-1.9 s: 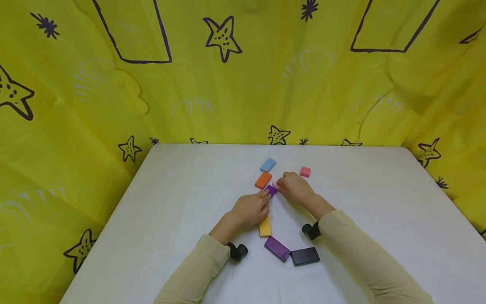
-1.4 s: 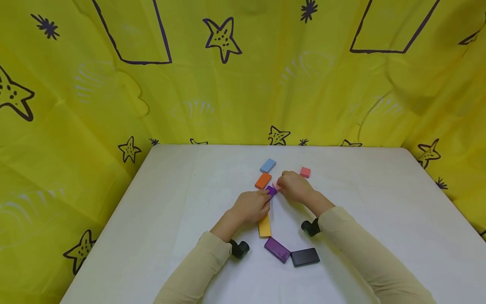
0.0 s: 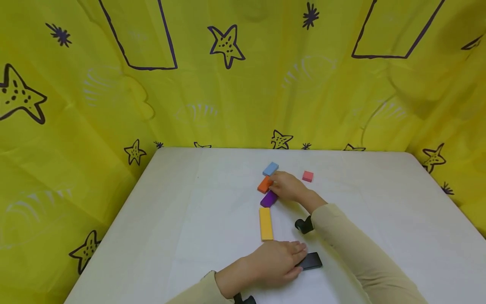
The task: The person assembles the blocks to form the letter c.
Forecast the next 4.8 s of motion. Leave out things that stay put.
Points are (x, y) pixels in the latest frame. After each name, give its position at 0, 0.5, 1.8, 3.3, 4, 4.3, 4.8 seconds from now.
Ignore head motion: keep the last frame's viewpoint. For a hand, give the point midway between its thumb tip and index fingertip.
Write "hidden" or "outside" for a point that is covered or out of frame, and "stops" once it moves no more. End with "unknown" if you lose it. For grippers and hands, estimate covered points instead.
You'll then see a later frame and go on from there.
orange block: (264, 184) (264, 185) (279, 177) (312, 169) (323, 179) (324, 184) (323, 194)
left hand: (308, 260) (316, 274) unknown
right hand: (272, 188) (269, 191) (283, 179) (318, 171) (329, 184) (328, 190) (328, 201)

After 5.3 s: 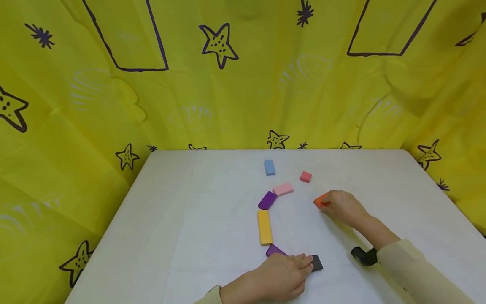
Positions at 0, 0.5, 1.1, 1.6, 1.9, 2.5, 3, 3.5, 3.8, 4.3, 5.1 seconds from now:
orange block: (321, 201) (321, 208) (323, 219) (323, 227) (324, 233) (327, 240) (327, 244) (326, 246) (325, 247) (326, 248) (328, 251)
right hand: (325, 210) (327, 220) (327, 229) (328, 238) (329, 244) (331, 250) (332, 256) (331, 257) (330, 258) (330, 260) (332, 264)

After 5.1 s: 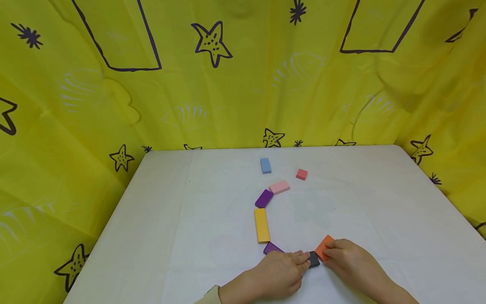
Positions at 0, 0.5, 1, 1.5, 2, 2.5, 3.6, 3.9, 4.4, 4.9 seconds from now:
left hand: (311, 273) (311, 273) (312, 270) (312, 267) (304, 249) (294, 228) (285, 196) stops
right hand: (329, 260) (328, 260) (327, 260) (325, 257) (319, 234) (307, 208) (285, 176) (280, 172) (275, 167) (269, 168)

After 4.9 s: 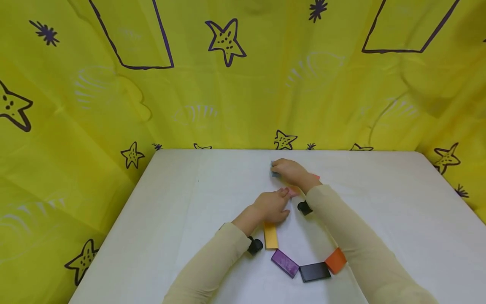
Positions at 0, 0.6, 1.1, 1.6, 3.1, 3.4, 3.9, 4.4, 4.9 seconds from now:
light blue block: (275, 170) (298, 171) (314, 170) (327, 172) (332, 186) (331, 188) (325, 191) (319, 191) (313, 191)
right hand: (280, 171) (308, 173) (323, 172) (333, 175) (337, 191) (336, 193) (331, 195) (327, 197) (320, 196)

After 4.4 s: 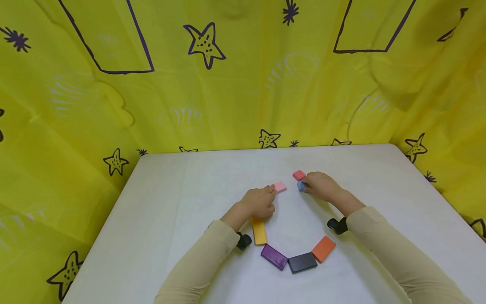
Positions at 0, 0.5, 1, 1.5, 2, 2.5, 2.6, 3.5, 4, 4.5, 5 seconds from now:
light blue block: (301, 186) (296, 186) (292, 185) (290, 185) (289, 184) (289, 184) (289, 184) (290, 185) (290, 185) stops
right hand: (310, 191) (304, 191) (299, 191) (298, 189) (298, 189) (298, 190) (298, 190) (297, 190) (296, 189) (296, 188) (298, 180)

